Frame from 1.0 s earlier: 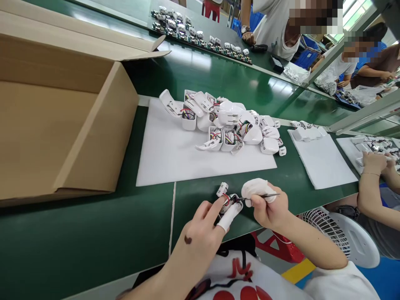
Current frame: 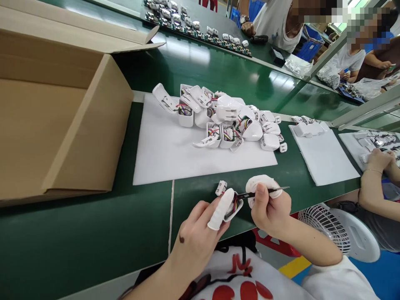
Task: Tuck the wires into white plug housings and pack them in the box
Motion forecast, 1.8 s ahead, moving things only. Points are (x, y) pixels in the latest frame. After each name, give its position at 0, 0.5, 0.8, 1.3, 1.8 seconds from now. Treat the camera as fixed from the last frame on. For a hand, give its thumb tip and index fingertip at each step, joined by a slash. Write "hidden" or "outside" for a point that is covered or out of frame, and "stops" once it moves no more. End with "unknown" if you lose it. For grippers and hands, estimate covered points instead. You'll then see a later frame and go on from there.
black tweezers: (260, 193) (254, 193) (259, 187) (259, 187) (250, 186)
left hand: (221, 211)/(229, 199) (222, 211)/(230, 201) (222, 212)/(232, 195) (221, 212)/(231, 195) (226, 211)/(232, 210)
right hand: (259, 187)/(250, 193) (250, 187)/(243, 197) (257, 180)/(249, 190) (258, 177)/(252, 192) (256, 176)/(251, 194)

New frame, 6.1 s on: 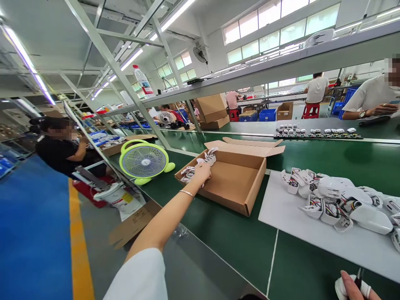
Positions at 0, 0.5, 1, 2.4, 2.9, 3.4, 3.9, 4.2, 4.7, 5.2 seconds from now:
black tweezers: hidden hidden (353, 297) outside outside outside outside outside outside outside
white plug housing with wires: (290, 184) (290, 184) (290, 184) (313, 296) outside outside outside outside outside outside

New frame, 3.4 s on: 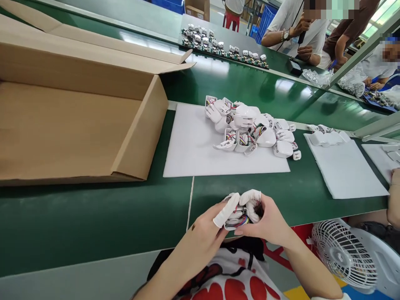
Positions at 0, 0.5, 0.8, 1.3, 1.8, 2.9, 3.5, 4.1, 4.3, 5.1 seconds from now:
black tweezers: (259, 208) (260, 209) (261, 201) (261, 204) (263, 207) (280, 226) (285, 218) (265, 209) (267, 209) (278, 211)
left hand: (227, 222)/(239, 199) (227, 221)/(237, 196) (226, 225)/(241, 204) (219, 227)/(236, 206) (226, 224)/(241, 218) (229, 226)/(246, 214) (230, 226)/(245, 213) (226, 228)/(244, 217) (226, 227)/(245, 216) (230, 226)/(244, 214)
right hand: (233, 231)/(241, 209) (234, 219)/(240, 208) (243, 213)/(242, 206) (239, 218)/(242, 209) (244, 211)/(240, 209) (269, 224)/(264, 222) (282, 211)/(273, 216) (261, 204)/(254, 204) unknown

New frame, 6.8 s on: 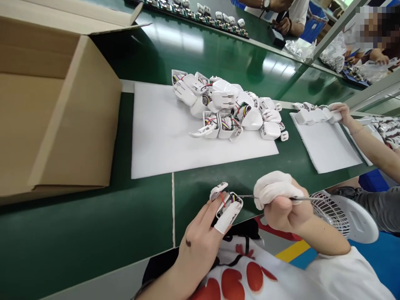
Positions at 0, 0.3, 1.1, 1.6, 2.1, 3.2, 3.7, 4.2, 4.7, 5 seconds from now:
black tweezers: (275, 197) (269, 205) (250, 193) (260, 208) hidden (280, 204) (248, 201) (293, 203) (250, 200) (264, 201)
left hand: (225, 215)/(236, 204) (223, 216)/(235, 204) (225, 216)/(233, 202) (226, 215)/(233, 202) (225, 215)/(233, 202) (228, 216)/(234, 205) (230, 214)/(233, 204) (227, 214)/(234, 207) (229, 215)/(232, 208) (228, 218)/(225, 202)
right hand: (266, 199)/(254, 207) (253, 202)/(243, 208) (240, 196)/(235, 206) (251, 214)/(241, 214) unknown

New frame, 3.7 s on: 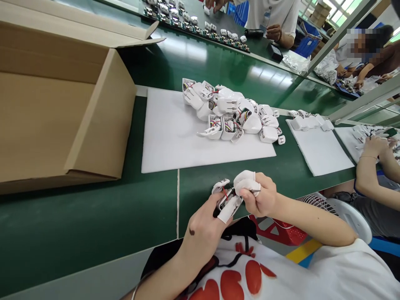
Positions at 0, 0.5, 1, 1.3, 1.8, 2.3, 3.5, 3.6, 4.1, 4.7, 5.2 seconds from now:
black tweezers: (249, 191) (287, 189) (250, 191) (262, 191) (257, 188) (256, 189) (257, 191) (255, 191) (260, 189) (260, 188) (257, 195)
right hand: (243, 194)/(236, 198) (279, 189)/(264, 198) (245, 192)/(241, 202) (261, 189)/(250, 199) (259, 180)/(250, 194) (259, 180)/(251, 194) (255, 186)/(252, 204) (254, 186)/(251, 203) (262, 183)/(251, 194) (255, 180)/(253, 198) (253, 188)/(247, 200)

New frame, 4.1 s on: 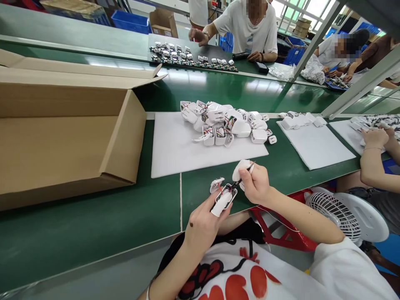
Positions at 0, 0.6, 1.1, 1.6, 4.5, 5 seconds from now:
white plug housing with wires: (185, 106) (185, 106) (185, 106) (185, 106) (185, 106) (198, 100)
left hand: (228, 202)/(228, 193) (228, 203)/(229, 195) (228, 203)/(229, 195) (228, 203)/(229, 197) (178, 104)/(169, 96) (199, 101)/(200, 88)
right hand: (242, 170)/(238, 183) (237, 169)/(239, 186) (238, 177)/(236, 190) (241, 179)/(240, 193) (242, 165)/(237, 178) (244, 167)/(239, 181)

